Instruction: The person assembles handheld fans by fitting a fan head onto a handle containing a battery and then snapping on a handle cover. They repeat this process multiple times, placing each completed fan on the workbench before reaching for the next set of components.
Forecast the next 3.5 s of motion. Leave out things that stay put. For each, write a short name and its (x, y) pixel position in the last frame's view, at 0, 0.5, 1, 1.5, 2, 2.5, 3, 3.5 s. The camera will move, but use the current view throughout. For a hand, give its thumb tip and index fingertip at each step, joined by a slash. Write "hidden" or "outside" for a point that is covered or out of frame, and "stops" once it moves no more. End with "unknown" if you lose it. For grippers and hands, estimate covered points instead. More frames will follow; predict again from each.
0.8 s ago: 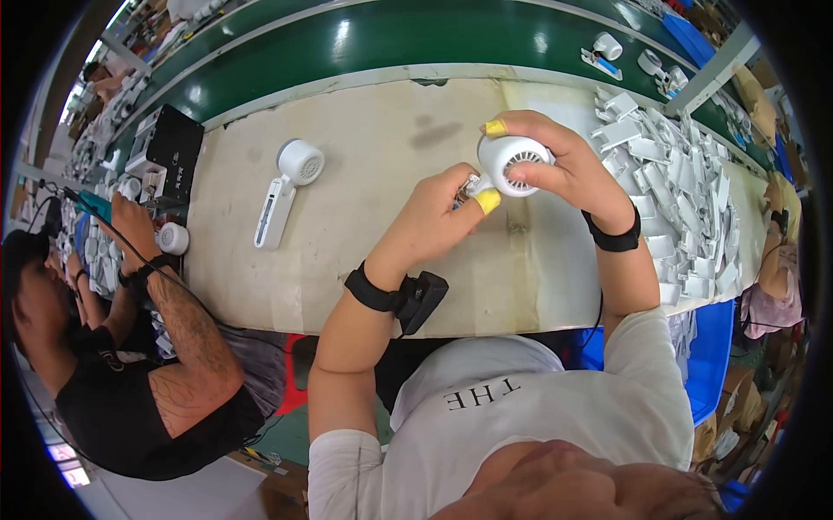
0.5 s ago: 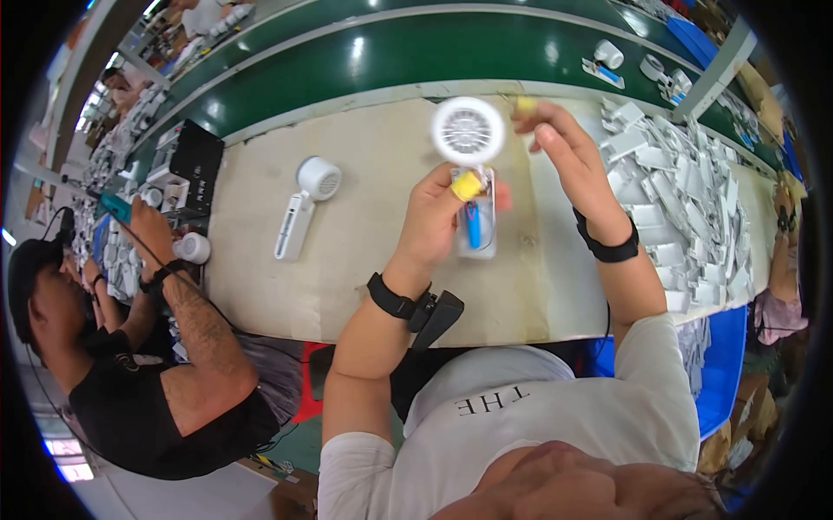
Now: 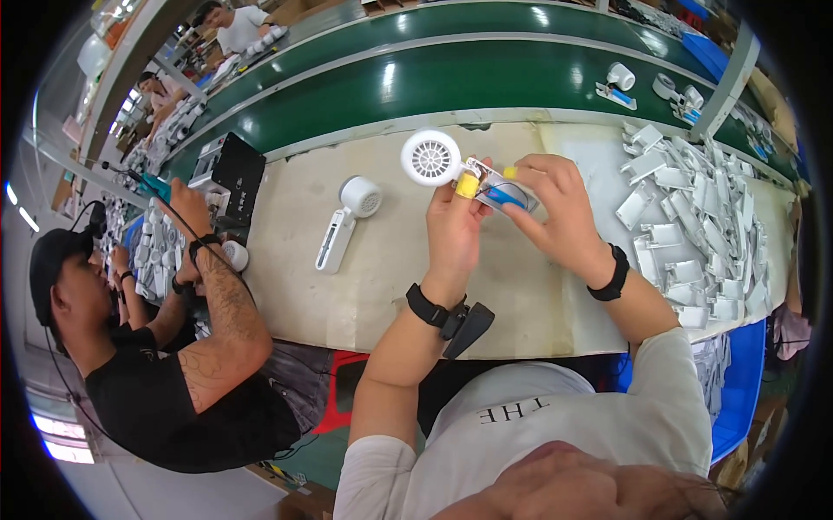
white handheld fan with blue battery: (466, 177) (467, 178) (464, 177) (457, 179) (483, 185) (475, 177) (487, 182) (460, 191)
white plastic handle cover: (647, 259) (647, 259) (647, 259) (647, 259) (636, 253) (611, 246) (546, 210) (496, 199)
left hand: (466, 176)/(472, 157) (466, 180)/(471, 161) (459, 180)/(466, 162) (462, 180)/(460, 156) (481, 185)/(483, 165) (467, 176)/(475, 162) (484, 184)/(489, 163) (468, 187)/(470, 165)
right hand: (517, 208)/(521, 173) (530, 196)/(533, 173) (535, 190)/(542, 181) (631, 188)/(635, 166) (633, 276)/(644, 237) (641, 263)/(635, 234) (553, 235)/(550, 183) (497, 216)/(496, 170)

